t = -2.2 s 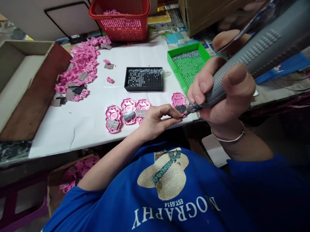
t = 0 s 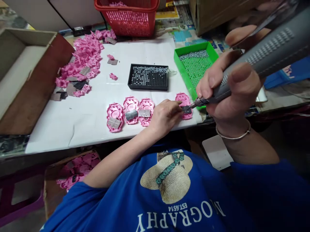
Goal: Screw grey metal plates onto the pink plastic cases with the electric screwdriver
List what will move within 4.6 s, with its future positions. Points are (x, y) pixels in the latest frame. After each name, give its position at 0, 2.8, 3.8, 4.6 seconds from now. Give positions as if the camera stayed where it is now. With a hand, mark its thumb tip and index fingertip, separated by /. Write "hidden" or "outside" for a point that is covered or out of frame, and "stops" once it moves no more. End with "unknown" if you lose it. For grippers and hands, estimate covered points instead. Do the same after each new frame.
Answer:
grey electric screwdriver: (259, 57) (245, 54) (297, 55) (234, 67)
pink plastic case: (184, 105) (184, 105) (189, 100) (183, 103)
left hand: (181, 112)/(182, 113) (188, 115)/(188, 100) (184, 120)/(191, 112) (185, 125)/(190, 118)
right hand: (227, 69)/(235, 61) (197, 84)/(198, 67) (257, 66)/(268, 50) (217, 66)/(220, 63)

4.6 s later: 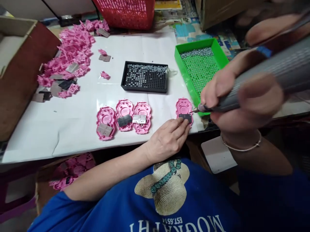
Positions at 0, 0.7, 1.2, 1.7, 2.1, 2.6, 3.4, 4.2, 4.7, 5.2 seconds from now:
grey electric screwdriver: (262, 79) (230, 78) (229, 76) (230, 76) (228, 76) (234, 62) (266, 85) (267, 85) (288, 75) (281, 86)
pink plastic case: (141, 117) (141, 117) (141, 117) (141, 117) (141, 117) (141, 117) (144, 114) (146, 120) (166, 115) (166, 115)
left hand: (185, 134)/(191, 126) (186, 135)/(190, 127) (186, 134)/(190, 126) (186, 133)/(190, 126) (186, 133)/(190, 126) (187, 133)/(190, 125) (149, 125)/(155, 119) (141, 134)/(147, 131) (159, 130)/(166, 129) (150, 135)/(157, 131)
right hand: (240, 78)/(237, 68) (191, 95)/(200, 69) (189, 94)/(198, 73) (189, 93)/(195, 78) (187, 95)/(196, 77) (182, 93)/(191, 66) (245, 87)/(271, 45) (240, 88)/(274, 45) (240, 92)/(266, 46) (250, 88)/(278, 48)

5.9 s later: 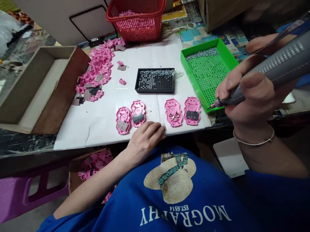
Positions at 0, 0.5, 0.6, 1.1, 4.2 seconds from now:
grey electric screwdriver: (269, 70) (269, 69) (268, 68) outside (223, 71)
light grey metal plate: hidden (174, 117) (175, 116) (181, 114) (179, 113)
left hand: (162, 135)/(165, 128) (167, 126)/(176, 121) (173, 123)/(182, 117) (169, 122)/(179, 119) (181, 121)/(183, 118)
right hand: (240, 79)/(254, 49) (240, 77)/(256, 43) (239, 76)/(257, 41) (297, 51)/outside (205, 64)/(213, 73)

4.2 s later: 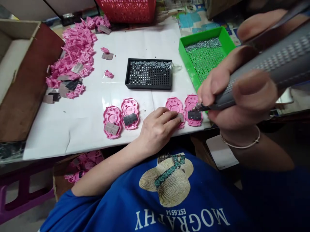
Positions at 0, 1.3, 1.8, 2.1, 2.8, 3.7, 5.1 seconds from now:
left hand: (179, 123)/(182, 119) (179, 122)/(181, 119) (177, 121)/(184, 119) (173, 121)/(183, 118) (178, 122)/(184, 117) (179, 131)/(176, 130) (176, 121)/(179, 118)

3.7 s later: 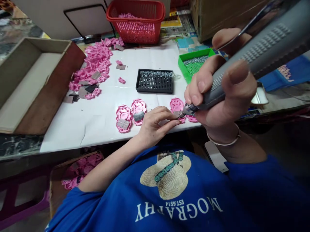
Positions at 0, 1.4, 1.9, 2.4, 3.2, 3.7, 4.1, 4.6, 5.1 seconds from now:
grey electric screwdriver: hidden (219, 80) (266, 63) (308, 48) outside (287, 62) (213, 79) (203, 80) (212, 70)
left hand: (181, 122)/(178, 122) (177, 117)/(179, 115) (177, 118)/(178, 118) (176, 117)/(180, 115) (175, 119)/(179, 114) (178, 119)/(180, 114) (175, 120)/(177, 102) (176, 119)/(177, 103) (176, 118)/(178, 105)

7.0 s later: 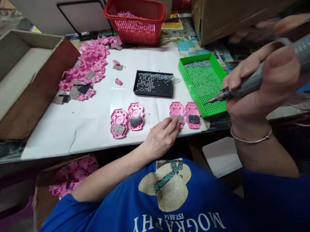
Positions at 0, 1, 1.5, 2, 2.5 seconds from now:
grey electric screwdriver: (264, 76) (203, 72) (246, 55) (259, 77) hidden
light grey metal plate: (179, 119) (179, 119) (179, 120) (183, 114) (180, 116)
left hand: (178, 129)/(180, 124) (178, 129)/(179, 124) (179, 128)/(179, 124) (181, 122)/(181, 116) (136, 126)/(139, 116)
right hand: (274, 54)/(264, 45) (170, 93)/(175, 81) (216, 62)/(220, 43) (253, 66)/(263, 42) unknown

